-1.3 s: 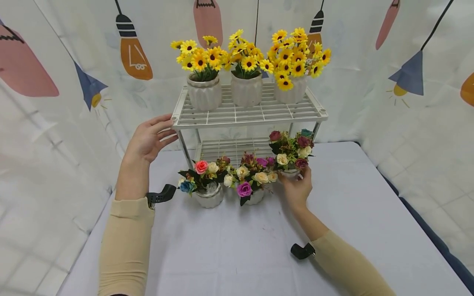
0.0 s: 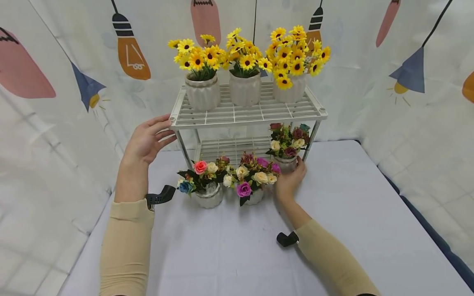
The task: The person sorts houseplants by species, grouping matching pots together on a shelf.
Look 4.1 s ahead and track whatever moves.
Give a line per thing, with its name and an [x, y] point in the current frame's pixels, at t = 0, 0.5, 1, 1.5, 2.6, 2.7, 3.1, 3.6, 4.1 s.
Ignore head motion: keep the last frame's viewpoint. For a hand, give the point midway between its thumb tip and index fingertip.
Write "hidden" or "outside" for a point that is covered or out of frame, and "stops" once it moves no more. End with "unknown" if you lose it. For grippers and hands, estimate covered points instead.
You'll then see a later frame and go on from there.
white pot of purple and cream roses: [251, 179] [251, 179] [251, 179] [251, 179] [252, 179] [252, 178] [254, 171] [255, 157] [253, 152]
right hand: [284, 164] [282, 171] [274, 185] [256, 191] [247, 189] [247, 189] [248, 182] [248, 169] [246, 162]

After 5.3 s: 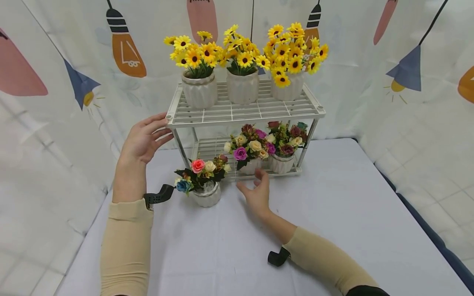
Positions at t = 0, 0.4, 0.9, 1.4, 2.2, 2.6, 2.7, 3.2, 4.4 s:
white pot of coral, blue and cream roses: [204, 181] [204, 181] [204, 181] [203, 180] [204, 179] [206, 180] [207, 179] [211, 167] hidden
right hand: [239, 177] [224, 189] [209, 192] [202, 190] [198, 190] [200, 191] [200, 190] [205, 178] unknown

